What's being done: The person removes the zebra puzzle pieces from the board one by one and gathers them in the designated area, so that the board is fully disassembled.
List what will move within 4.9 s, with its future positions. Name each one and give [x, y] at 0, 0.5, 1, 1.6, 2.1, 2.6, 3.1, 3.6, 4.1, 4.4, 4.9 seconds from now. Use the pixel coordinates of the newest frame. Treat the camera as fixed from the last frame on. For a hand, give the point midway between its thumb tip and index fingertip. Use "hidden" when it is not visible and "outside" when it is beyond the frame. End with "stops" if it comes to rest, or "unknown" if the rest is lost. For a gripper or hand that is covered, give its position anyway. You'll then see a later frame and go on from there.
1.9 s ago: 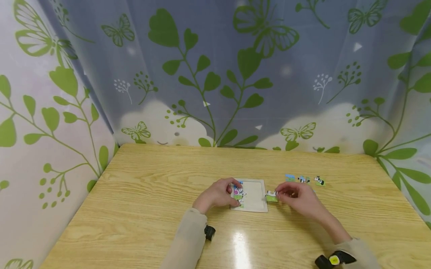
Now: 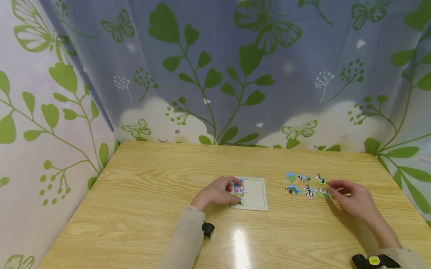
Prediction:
blue puzzle piece with zebra ear: [239, 182] [239, 182] [239, 182] [239, 182] [239, 183] [239, 182] [238, 182] [251, 178] [270, 186] [280, 191] [292, 201]
right hand: [321, 184] [293, 182] [265, 182] [245, 182] [242, 184] [242, 184] [242, 182] [253, 178] [273, 185] [281, 189] [293, 198]

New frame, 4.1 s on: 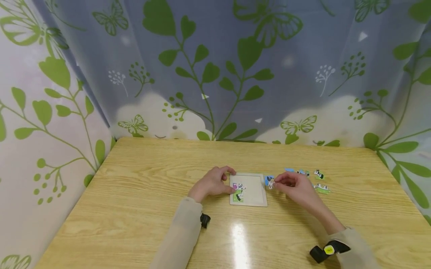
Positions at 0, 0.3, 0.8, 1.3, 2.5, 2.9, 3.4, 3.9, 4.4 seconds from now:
blue puzzle piece with zebra ear: [269, 182] [279, 187] [291, 197] [293, 201] hidden [293, 200] stops
puzzle piece with pink zebra muzzle: [238, 187] [238, 187] [238, 187] [238, 187] [238, 187] [238, 187] [238, 186] [237, 186] [245, 181]
right hand: [271, 181] [280, 186] [291, 195] [293, 198] [248, 181] [241, 184] [241, 184] [242, 182] [250, 178]

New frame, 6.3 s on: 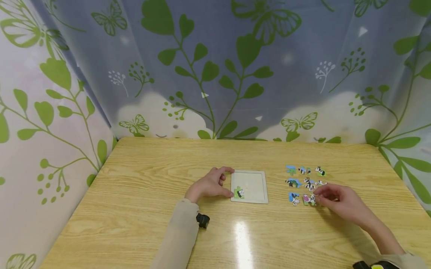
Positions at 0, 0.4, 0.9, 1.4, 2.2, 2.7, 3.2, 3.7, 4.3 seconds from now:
right hand: [309, 194] [309, 195] [311, 193] [298, 184] [260, 181] [246, 183] [240, 188] [239, 188] [245, 183]

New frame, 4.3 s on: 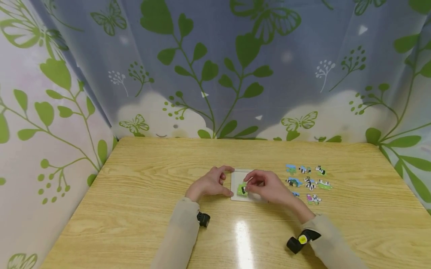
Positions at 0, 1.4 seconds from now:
green puzzle piece with black hoof: [242, 190] [298, 187]
right hand: [245, 183] [298, 179]

